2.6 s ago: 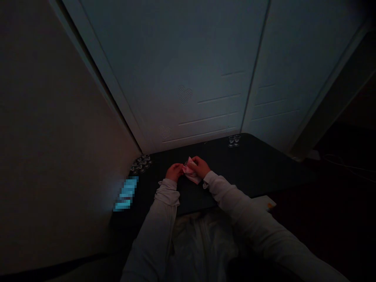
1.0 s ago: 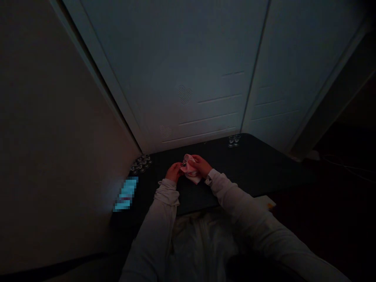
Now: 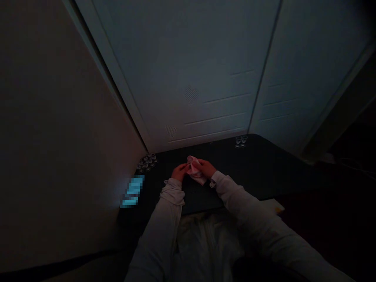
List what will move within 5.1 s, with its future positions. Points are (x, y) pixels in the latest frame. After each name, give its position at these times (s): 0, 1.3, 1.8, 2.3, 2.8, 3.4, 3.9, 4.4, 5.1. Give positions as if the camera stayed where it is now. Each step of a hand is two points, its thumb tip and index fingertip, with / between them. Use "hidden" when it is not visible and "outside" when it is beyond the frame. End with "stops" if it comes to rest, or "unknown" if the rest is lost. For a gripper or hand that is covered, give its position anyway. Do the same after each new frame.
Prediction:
left hand: (188, 167)/(189, 165) (186, 164)/(186, 160) (189, 167)/(188, 163) (185, 164)/(185, 162) (181, 163)/(182, 162) (184, 164)/(185, 162) (185, 164)/(186, 162) stops
right hand: (194, 163)/(191, 164) (190, 170)/(189, 167) (193, 170)/(192, 167) (194, 167)/(192, 164) (195, 163)/(195, 157) (192, 165)/(192, 165) (193, 169)/(193, 169) (193, 166)/(193, 162) (197, 162)/(194, 159)

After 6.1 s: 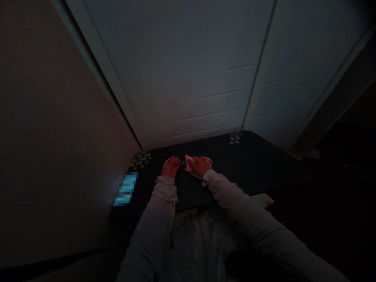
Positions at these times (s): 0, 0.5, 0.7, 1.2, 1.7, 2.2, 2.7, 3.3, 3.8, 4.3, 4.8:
left hand: (174, 159)/(174, 158) (179, 160)/(177, 159) (181, 162)/(179, 159) (184, 164)/(181, 159) (185, 164)/(185, 161) (184, 164)/(182, 159) (182, 162)/(182, 160) (185, 164)/(184, 159) (185, 163)/(184, 162) (184, 161)/(184, 166) (182, 160)/(183, 164)
right hand: (189, 161)/(191, 165) (191, 158)/(191, 163) (192, 158)/(189, 162) (188, 162)/(187, 160) (194, 155)/(193, 158) (189, 161)/(190, 162) (187, 163)/(189, 162) (190, 159)/(191, 163) (191, 158)/(190, 162) (190, 159)/(191, 163) (188, 162)/(190, 160)

